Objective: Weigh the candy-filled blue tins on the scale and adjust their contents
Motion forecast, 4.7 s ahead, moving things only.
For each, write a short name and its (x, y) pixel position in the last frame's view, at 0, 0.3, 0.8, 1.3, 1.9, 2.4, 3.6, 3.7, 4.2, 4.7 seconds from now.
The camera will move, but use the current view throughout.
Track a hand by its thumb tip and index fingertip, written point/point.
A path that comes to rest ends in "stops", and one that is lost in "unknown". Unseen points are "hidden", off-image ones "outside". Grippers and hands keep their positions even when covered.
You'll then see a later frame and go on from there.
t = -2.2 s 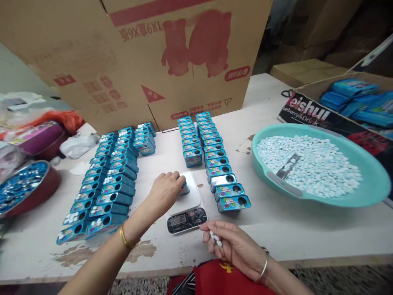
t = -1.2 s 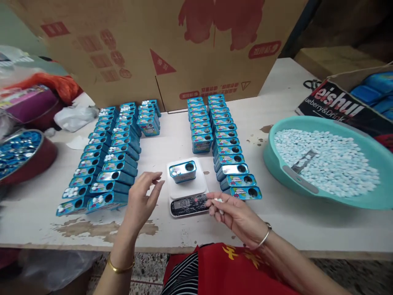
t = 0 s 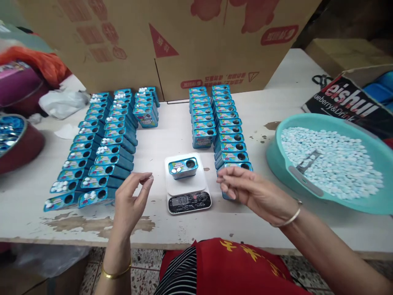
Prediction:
blue candy tin: (183, 167) (183, 167) (183, 167) (183, 167) (183, 167) (183, 167) (196, 142) (200, 138) (204, 142) (204, 141)
white digital scale: (187, 187) (187, 187) (187, 187) (187, 187) (187, 187) (187, 187) (187, 187) (187, 187) (187, 187) (173, 176)
left hand: (152, 181)/(153, 177) (162, 184)/(162, 171) (178, 182)/(178, 167) (180, 178)/(181, 167) (175, 171)/(171, 170) (203, 216)/(206, 203) (199, 146)/(198, 135) (201, 142)/(201, 131) (202, 145)/(206, 132) (201, 143)/(205, 131)
right hand: (225, 173)/(221, 175) (269, 177)/(265, 175) (263, 179)/(257, 181) (247, 187)/(242, 188) (227, 198)/(222, 201) (216, 204)/(208, 217) (211, 212)/(202, 216) (210, 212)/(201, 216) (211, 194)/(205, 187) (188, 193)/(184, 180)

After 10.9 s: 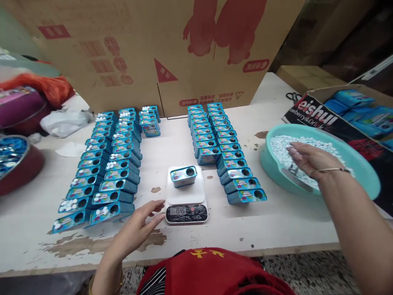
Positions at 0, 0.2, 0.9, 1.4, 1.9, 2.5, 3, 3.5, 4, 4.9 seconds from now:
blue candy tin: (184, 176) (184, 176) (186, 172) (205, 155) (208, 159) stops
blue candy tin: (151, 128) (151, 128) (151, 128) (151, 128) (151, 128) (154, 125) (170, 171) (165, 174) (165, 174) (176, 181)
white digital scale: (187, 197) (187, 197) (187, 197) (187, 197) (171, 190) (173, 194) stops
handful of white candies: hidden (236, 149) (211, 201) (212, 204) (198, 194) (203, 188) (208, 193) (214, 199) (199, 189) (184, 193)
left hand: (165, 214)/(167, 203) (166, 213)/(169, 203) (188, 179)/(188, 165) (204, 160)/(204, 151) (208, 163)/(209, 151) (156, 120)/(154, 124) (166, 169)/(162, 171) (150, 164)/(147, 157) (137, 193)/(137, 190) (165, 184)/(172, 176)
right hand: (287, 142)/(292, 146) (233, 151)/(232, 149) (201, 192)/(202, 200) (204, 187)/(204, 194) (189, 181)/(194, 189) (197, 185)/(194, 183) (197, 191)/(188, 190) (210, 192)/(210, 195) (190, 189)/(190, 190) (184, 180)/(180, 184)

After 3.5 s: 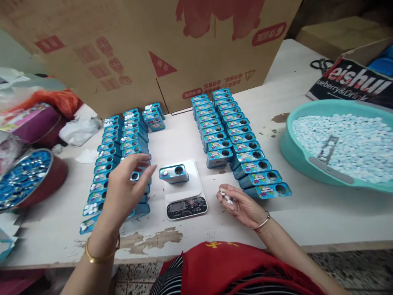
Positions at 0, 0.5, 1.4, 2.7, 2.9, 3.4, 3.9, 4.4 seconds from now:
blue candy tin: (174, 173) (174, 173) (185, 180) (178, 175) stops
handful of white candies: (227, 197) (210, 189) (194, 192) (213, 197) (218, 209) (225, 215) (220, 207) (222, 210)
left hand: (155, 167)/(151, 160) (146, 196)/(146, 193) (174, 184)/(180, 176) (179, 188)/(170, 172) (214, 219)/(217, 211) (222, 218)/(228, 219) (184, 174)/(187, 169) (162, 221)/(165, 214)
right hand: (222, 190)/(223, 192) (199, 190)/(200, 190) (193, 178)/(189, 183) (210, 187)/(207, 186) (213, 195)/(207, 194) (216, 201)/(210, 197) (216, 195)/(211, 194) (219, 199)/(211, 196)

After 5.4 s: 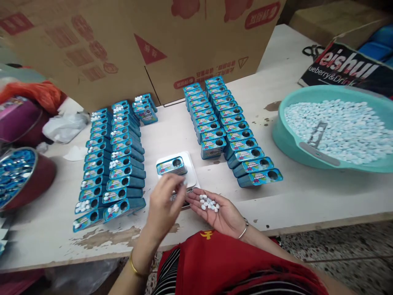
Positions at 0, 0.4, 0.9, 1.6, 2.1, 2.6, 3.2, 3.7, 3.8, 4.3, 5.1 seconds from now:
blue candy tin: (171, 166) (171, 166) (171, 166) (175, 166) (215, 155) (211, 160) hidden hidden hidden hidden hidden
blue candy tin: (147, 115) (147, 115) (147, 115) (147, 115) (147, 115) (145, 112) (177, 165) (170, 166) stops
handful of white candies: (209, 203) (213, 202) (229, 214) (219, 205) (225, 204) (224, 206) (223, 208) (230, 218) (228, 218) (221, 214) (205, 191)
left hand: (186, 185)/(189, 183) (196, 190)/(202, 186) (218, 214)/(224, 214) (180, 176)/(175, 156) (218, 159)/(220, 146) (147, 112)/(146, 109) (175, 166)/(173, 167) (220, 218)/(225, 215) (218, 218)/(222, 215) (208, 215)/(214, 214) (186, 175)/(189, 169)
right hand: (203, 192)/(196, 191) (209, 190)/(201, 190) (219, 200)/(218, 198) (213, 193)/(205, 194) (220, 190)/(210, 193) unknown

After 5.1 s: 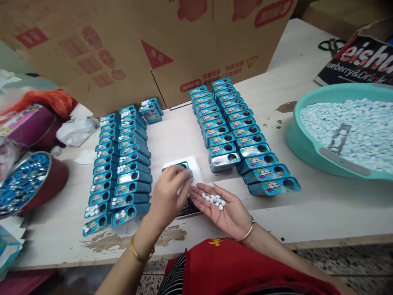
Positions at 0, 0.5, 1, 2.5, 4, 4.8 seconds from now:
handful of white candies: (214, 200) (233, 221) (228, 218) (234, 222) (236, 216) (234, 215)
left hand: (194, 184)/(197, 177) (222, 224)/(228, 219) (216, 213)/(220, 213) (224, 221)/(231, 218) (158, 169)/(161, 167) (161, 171)/(163, 168)
right hand: (211, 185)/(199, 185) (222, 204)/(214, 203) (217, 201)/(214, 201) (223, 200)/(212, 199) (226, 193)/(224, 203) (228, 206)/(225, 206)

